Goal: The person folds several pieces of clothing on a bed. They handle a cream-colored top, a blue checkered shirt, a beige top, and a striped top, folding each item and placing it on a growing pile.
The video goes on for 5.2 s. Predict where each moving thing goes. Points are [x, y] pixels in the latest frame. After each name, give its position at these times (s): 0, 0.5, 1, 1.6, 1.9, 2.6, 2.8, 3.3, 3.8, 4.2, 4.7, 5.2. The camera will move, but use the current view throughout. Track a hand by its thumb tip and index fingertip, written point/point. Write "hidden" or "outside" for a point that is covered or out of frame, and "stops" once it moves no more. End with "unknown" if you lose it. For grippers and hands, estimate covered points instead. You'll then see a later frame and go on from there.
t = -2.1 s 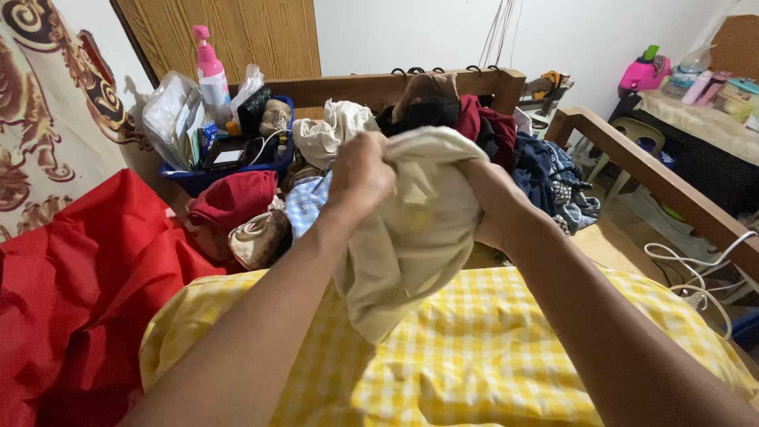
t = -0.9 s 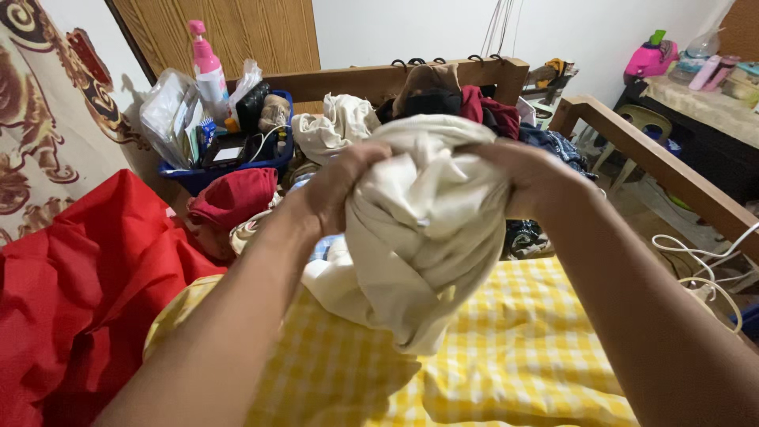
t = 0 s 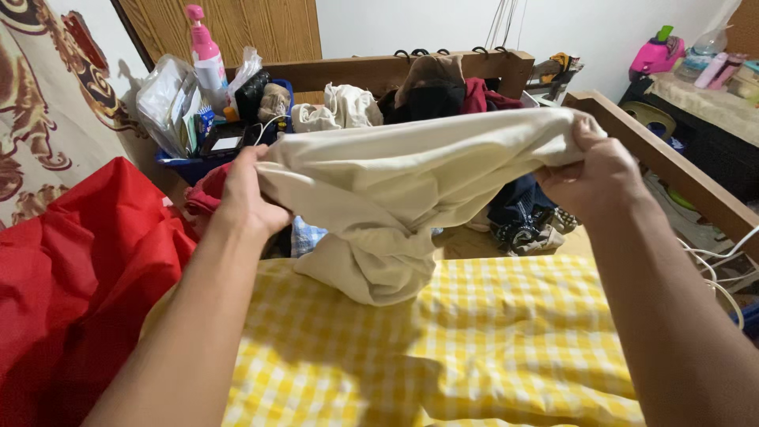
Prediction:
cream-colored top: [409, 196] [416, 242] [440, 195] [426, 221] [416, 219] [442, 218] [456, 217] [458, 207] [441, 250] [436, 259] [440, 257] [428, 248]
left hand: [268, 137]/[293, 140] [448, 225]/[431, 187] [379, 189]/[378, 189] [419, 144]/[408, 175] [414, 135]/[408, 160] [400, 119]/[435, 127] [407, 117]/[460, 131] [324, 146]/[337, 157] [364, 128]/[372, 107] [414, 144]/[421, 131] [413, 158]/[420, 184] [403, 130]/[398, 170]
right hand: [580, 119]/[562, 118] [433, 179]/[432, 186] [534, 109]/[503, 117] [440, 176]/[426, 181] [437, 207]/[419, 204] [427, 200]/[412, 207] [419, 172]/[399, 182] [622, 99]/[590, 100] [438, 182]/[434, 183] [402, 180]/[408, 182] [423, 168]/[421, 161] [442, 136]/[431, 147]

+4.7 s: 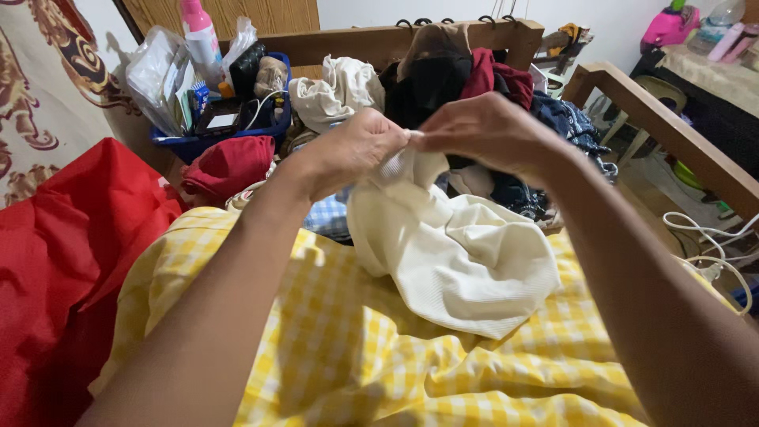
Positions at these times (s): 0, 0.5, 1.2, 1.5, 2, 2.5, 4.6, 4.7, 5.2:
cream-colored top: [439, 237] [427, 228] [417, 205] [432, 195] [442, 214] [490, 176] [414, 213] [419, 220] [418, 206]
left hand: [411, 134]/[418, 162] [400, 104]/[395, 147] [394, 66]/[410, 95] [385, 100]/[400, 142] [439, 89]/[436, 124] [366, 194]/[344, 182] [342, 143]/[371, 162] [344, 158]/[364, 174] [316, 152]/[350, 162]
right hand: [422, 144]/[420, 137] [442, 109]/[430, 121] [458, 116]/[441, 110] [503, 28]/[479, 37] [427, 144]/[418, 127] [623, 0]/[604, 7] [502, 135]/[479, 158] [503, 154]/[488, 169] [504, 174]/[507, 171]

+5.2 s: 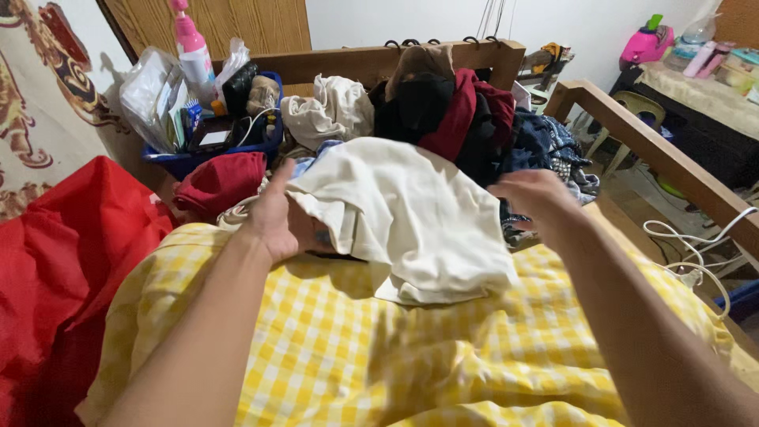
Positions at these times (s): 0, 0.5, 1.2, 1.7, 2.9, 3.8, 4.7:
cream-colored top: [409, 219] [403, 236] [416, 224] [424, 216] [397, 214] [389, 234] [394, 215]
left hand: [309, 168]/[342, 177] [343, 199]/[354, 202] [392, 188]/[392, 173] [404, 184]/[400, 169] [352, 125]/[396, 137] [424, 133]/[412, 138] [333, 123]/[325, 118]
right hand: [492, 187]/[494, 184] [389, 200]/[402, 198] [456, 173]/[448, 172] [449, 154]/[446, 163] [436, 127]/[414, 158] [439, 117]/[417, 121] [489, 88]/[466, 123]

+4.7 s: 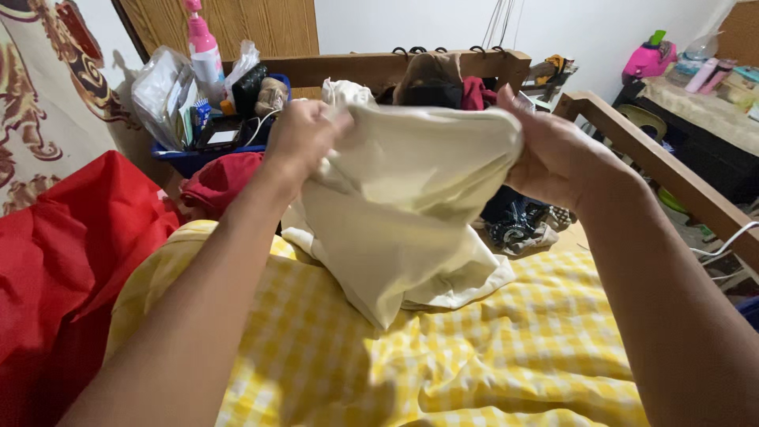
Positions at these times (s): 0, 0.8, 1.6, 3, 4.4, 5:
cream-colored top: [406, 211] [405, 201] [422, 224] [422, 220] [408, 226] [395, 222]
left hand: [349, 119]/[342, 115] [354, 19]/[390, 44] [312, 149]/[337, 148] [350, 153]/[354, 148] [388, 122]/[397, 127] [372, 165]/[401, 174]
right hand: [505, 89]/[480, 123] [483, 201]/[494, 197] [542, 189]/[522, 190] [545, 174]/[538, 173] [402, 168]/[445, 104] [423, 228]/[411, 210]

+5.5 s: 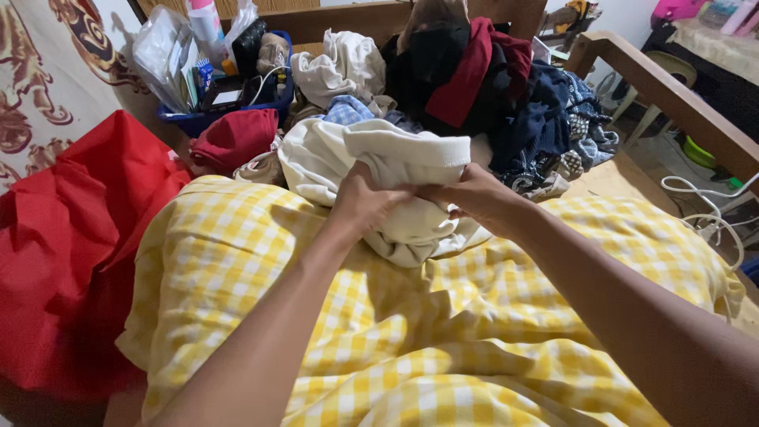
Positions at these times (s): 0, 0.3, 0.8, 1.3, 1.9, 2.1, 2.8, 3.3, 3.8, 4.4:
cream-colored top: [391, 184] [391, 181] [391, 178] [426, 164] [468, 135] [483, 142] [442, 160] [448, 158] [443, 137] [455, 156]
left hand: [413, 190]/[397, 170] [426, 185]/[400, 155] [414, 196]/[394, 152] [403, 116]/[397, 131] [391, 9]/[417, 26] [433, 38]/[438, 74] [400, 49]/[407, 82] [384, 72]/[393, 83] [376, 18]/[389, 56] [391, 44]/[405, 74]
right hand: [423, 193]/[419, 181] [415, 196]/[412, 181] [423, 188]/[416, 168] [490, 80]/[478, 89] outside outside/[520, 13] [505, 45]/[488, 68] [493, 40]/[478, 49] [511, 1]/[482, 34] [504, 27]/[482, 53]

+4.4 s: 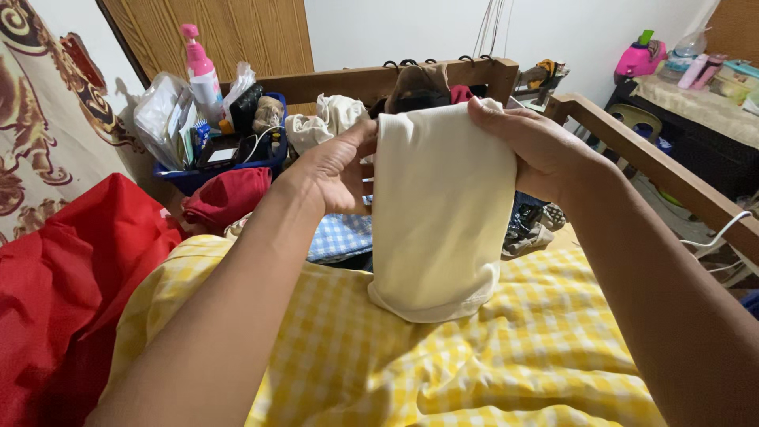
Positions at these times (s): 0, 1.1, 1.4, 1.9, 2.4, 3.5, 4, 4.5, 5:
cream-colored top: [441, 211] [450, 183] [434, 207] [480, 168] [478, 173] [437, 203] [446, 183] stops
left hand: [378, 115]/[391, 138] [352, 90]/[399, 107] [360, 119]/[384, 126] [391, 213]/[404, 253] [331, 198]/[325, 186] [382, 87]/[419, 118] [401, 49]/[423, 64] [389, 52]/[406, 60] [400, 63]/[413, 78]
right hand: [476, 102]/[459, 121] [537, 71]/[505, 90] [507, 100]/[475, 112] [595, 59]/[550, 56] [605, 67]/[551, 62] [469, 115]/[447, 106] [529, 68]/[502, 75] [506, 73]/[495, 78] [527, 84]/[510, 85]

